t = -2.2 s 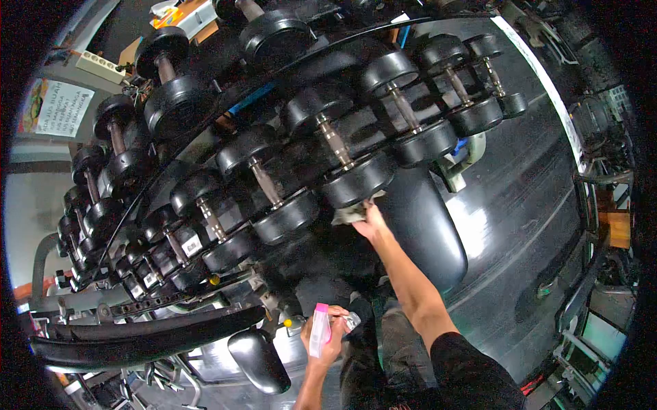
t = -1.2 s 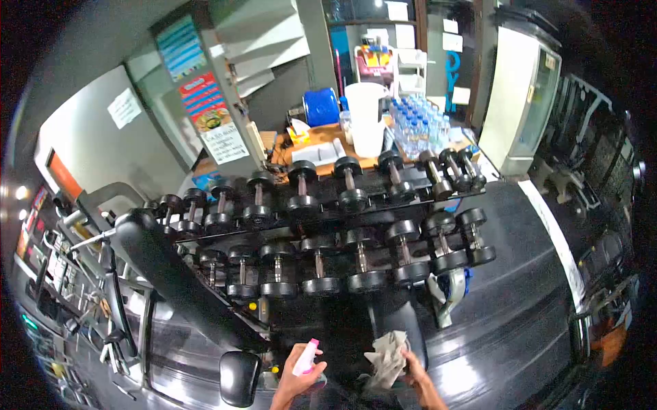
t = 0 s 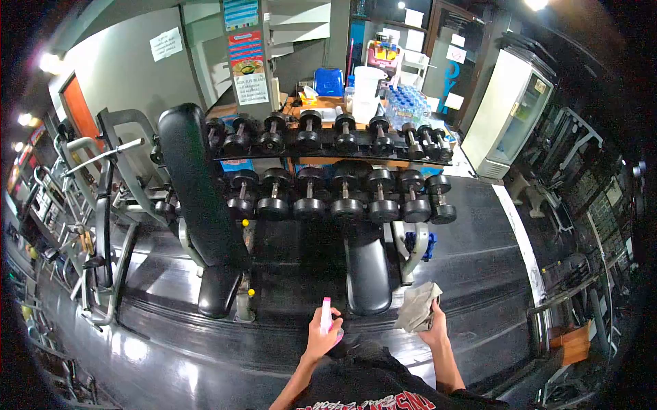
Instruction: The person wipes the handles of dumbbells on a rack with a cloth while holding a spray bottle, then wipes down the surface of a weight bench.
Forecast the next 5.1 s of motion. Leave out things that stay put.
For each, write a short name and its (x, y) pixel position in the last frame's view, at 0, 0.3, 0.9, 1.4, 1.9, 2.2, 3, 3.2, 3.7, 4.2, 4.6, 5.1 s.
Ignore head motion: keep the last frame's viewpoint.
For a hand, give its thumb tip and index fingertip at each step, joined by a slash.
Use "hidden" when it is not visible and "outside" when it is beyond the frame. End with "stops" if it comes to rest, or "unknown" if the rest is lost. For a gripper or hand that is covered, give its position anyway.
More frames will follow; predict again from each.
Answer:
clear spray bottle with pink and white trigger: (327, 320) (350, 305) (385, 282) (388, 302) (391, 335) (401, 349) (398, 301) (395, 269) (372, 247) (360, 252) stops
crumpled grey-beige cloth: (417, 307) (429, 307) (445, 269) (440, 275) (444, 294) (446, 311) (428, 283) (423, 261) (396, 236) (371, 230) (360, 226) (363, 232)
left hand: (340, 317)/(335, 311) (361, 298)/(355, 300) (393, 275)/(385, 280) (395, 297)/(388, 302) (397, 327)/(391, 330) (409, 340)/(404, 341) (404, 297)/(399, 288) (400, 265)/(398, 261) (373, 244)/(372, 242) (366, 250)/(363, 247) (366, 252)/(363, 249) (365, 246)/(362, 248)
right hand: (435, 296)/(421, 292) (447, 295)/(434, 292) (455, 258)/(443, 259) (450, 264)/(438, 265) (453, 282)/(441, 284) (455, 297)/(443, 299) (435, 271)/(424, 273) (428, 254)/(419, 256) (396, 235)/(398, 236) (374, 231)/(374, 223) (356, 230)/(352, 229) (353, 232)/(350, 230)

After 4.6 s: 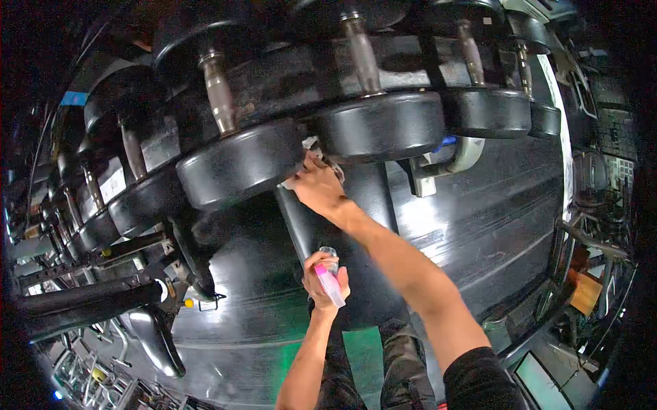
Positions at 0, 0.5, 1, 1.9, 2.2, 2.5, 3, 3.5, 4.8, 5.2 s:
clear spray bottle with pink and white trigger: (328, 280) (322, 283) (305, 317) (296, 341) (294, 337) (294, 336) (310, 344) (324, 341) (322, 341) (316, 346)
crumpled grey-beige cloth: (312, 157) (324, 171) (353, 168) (291, 203) (288, 194) (302, 211) (341, 180) (373, 198) (362, 186) (380, 165)
left hand: (341, 264)/(330, 258) (335, 265)/(328, 260) (318, 299)/(314, 297) (312, 325)/(304, 320) (308, 320)/(302, 316) (308, 320)/(304, 316) (325, 326)/(320, 322) (339, 324)/(334, 320) (337, 325)/(334, 321) (331, 328)/(327, 325)
right hand: (300, 179)/(290, 171) (293, 183)/(284, 176) (371, 168)/(359, 157) (279, 231)/(277, 227) (297, 195)/(286, 195) (328, 217)/(306, 212) (369, 192)/(346, 192) (391, 215)/(370, 202) (375, 210)/(371, 178) (384, 160)/(392, 145)

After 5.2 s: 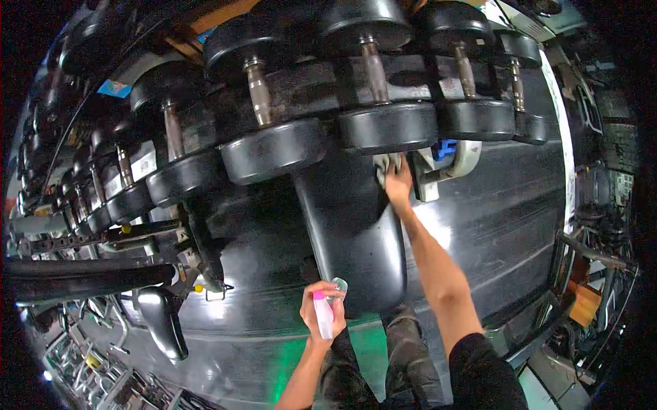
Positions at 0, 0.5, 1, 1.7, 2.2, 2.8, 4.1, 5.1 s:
clear spray bottle with pink and white trigger: (325, 310) (333, 328) (326, 337) (293, 363) (265, 373) (257, 383) (281, 375) (285, 373)
crumpled grey-beige cloth: (387, 165) (395, 194) (384, 152) (406, 285) (347, 320) (304, 243) (324, 195) (341, 176)
left hand: (340, 293)/(337, 291) (346, 310)/(341, 307) (336, 321)/(335, 321) (308, 352)/(304, 349) (276, 361)/(271, 358) (267, 370)/(260, 370) (296, 361)/(287, 361) (295, 358)/(290, 356)
right hand: (390, 161)/(398, 148) (398, 193)/(399, 187) (386, 137)/(394, 134) (410, 283)/(412, 275) (352, 312)/(346, 311) (309, 235)/(304, 230) (337, 195)/(328, 185) (360, 185)/(347, 171)

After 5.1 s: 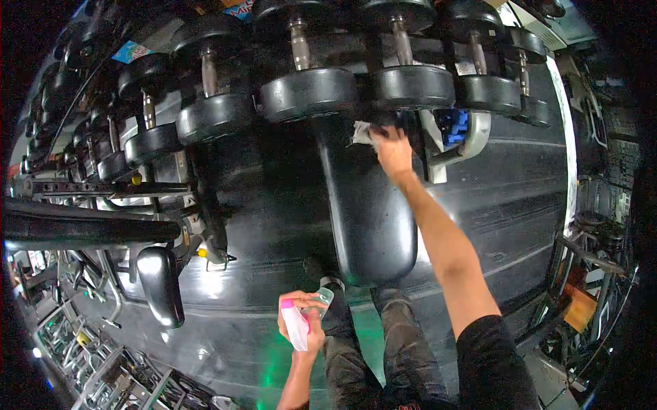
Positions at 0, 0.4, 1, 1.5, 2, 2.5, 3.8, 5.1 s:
clear spray bottle with pink and white trigger: (301, 321) (316, 315) (348, 305) (361, 305) (356, 302) (357, 320) (293, 351) (359, 326)
crumpled grey-beige cloth: (364, 134) (381, 164) (394, 180) (398, 215) (401, 119) (403, 237) (332, 260) (404, 197)
left hand: (314, 301)/(308, 301) (331, 296)/(323, 295) (365, 282)/(356, 284) (378, 283)/(372, 283) (372, 280)/(363, 280) (375, 300)/(368, 300) (305, 336)/(307, 338) (376, 307)/(373, 308)
right hand: (381, 144)/(370, 130) (399, 164)/(383, 158) (413, 177)/(397, 171) (416, 216)/(405, 201) (399, 116)/(399, 106) (417, 245)/(404, 231) (345, 269)/(335, 261) (416, 209)/(408, 192)

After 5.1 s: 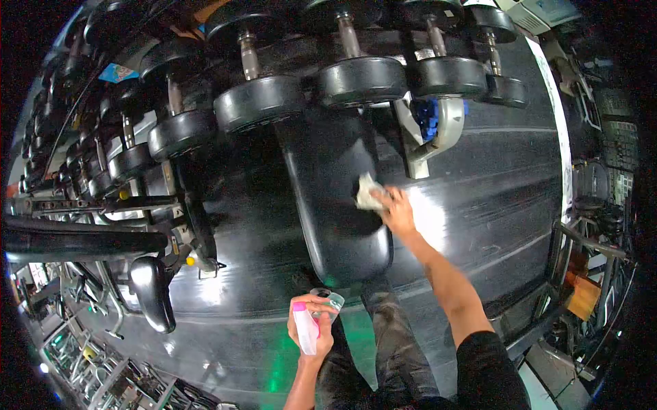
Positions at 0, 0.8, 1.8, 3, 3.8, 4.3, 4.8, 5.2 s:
clear spray bottle with pink and white trigger: (309, 325) (287, 345) (284, 352) (320, 331) (296, 341) outside outside outside
crumpled grey-beige cloth: (370, 194) (291, 161) (330, 174) (367, 279) (376, 234) (398, 320) outside outside
left hand: (324, 306)/(326, 307) (299, 329)/(299, 330) (296, 336)/(296, 338) (335, 312)/(333, 315) (312, 325)/(308, 321) outside outside outside
right hand: (384, 206)/(372, 189) (307, 169)/(296, 162) (344, 178)/(333, 174) (384, 277)/(373, 276) (389, 245)/(384, 228) (412, 309)/(396, 309) outside outside

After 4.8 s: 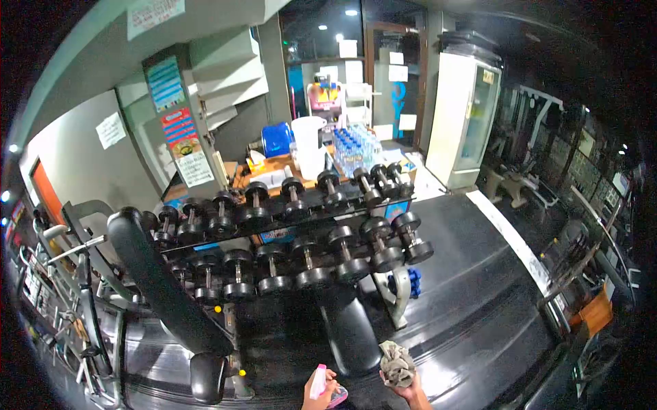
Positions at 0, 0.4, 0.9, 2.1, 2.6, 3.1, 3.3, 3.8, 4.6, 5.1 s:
clear spray bottle with pink and white trigger: (322, 385) (398, 398) (438, 399) (437, 284) (421, 259) (389, 240) (378, 238) (365, 221) (339, 181) (338, 175)
crumpled grey-beige cloth: (396, 365) (452, 374) (491, 357) (459, 283) (438, 233) (419, 219) (408, 217) (397, 211) (342, 160) (318, 177)
left hand: (331, 378)/(330, 376) (407, 391)/(405, 389) (446, 390)/(445, 387) (442, 276)/(439, 274) (425, 255)/(414, 247) (394, 236)/(387, 231) (383, 235)/(375, 228) (369, 217)/(364, 213) (341, 177)/(340, 176) (338, 172)/(337, 170)
right hand: (409, 354)/(396, 350) (462, 363)/(449, 362) (504, 343)/(489, 343) (467, 274)/(456, 277) (443, 224)/(434, 227) (422, 210)/(412, 211) (410, 206)/(401, 207) (401, 202)/(391, 203) (342, 165)/(340, 159) (316, 184)/(314, 184)

